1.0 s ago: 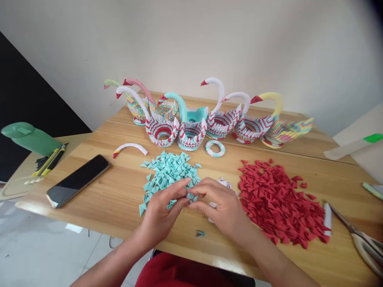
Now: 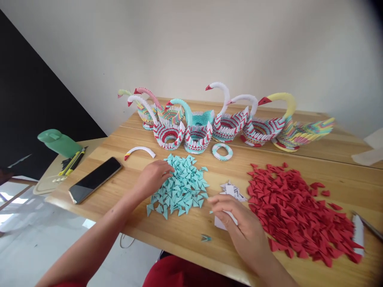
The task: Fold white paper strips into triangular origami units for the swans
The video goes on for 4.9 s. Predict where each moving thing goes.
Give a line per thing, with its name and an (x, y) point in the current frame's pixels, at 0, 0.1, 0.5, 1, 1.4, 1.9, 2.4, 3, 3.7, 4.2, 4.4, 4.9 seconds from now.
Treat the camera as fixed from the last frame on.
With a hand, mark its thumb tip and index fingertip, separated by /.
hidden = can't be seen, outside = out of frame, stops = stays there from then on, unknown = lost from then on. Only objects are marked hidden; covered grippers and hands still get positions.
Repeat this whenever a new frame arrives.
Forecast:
turquoise folded paper unit: (212, 212) (212, 210) (203, 195) (201, 212) (205, 204) (204, 189) (204, 176) (210, 199) (214, 198) (211, 199) hidden hidden
left hand: (171, 173)/(173, 174) (172, 172)/(174, 175) (181, 183)/(178, 187) (200, 206)/(198, 215) (158, 189)/(163, 187) (151, 203)/(153, 197) (172, 172)/(169, 175) (209, 194)/(206, 200) (211, 196)/(213, 206) (175, 175)/(176, 177) (166, 162)/(168, 164) (181, 158)/(182, 159)
right hand: (219, 209)/(212, 214) (217, 207)/(210, 211) (213, 200)/(202, 199) (203, 211)/(203, 223) (209, 205)/(202, 205) (198, 183)/(191, 166) (212, 190)/(203, 177) (208, 203)/(206, 192) (219, 196)/(216, 202) (219, 201)/(209, 198) (212, 212)/(201, 210) (207, 220)/(197, 216)

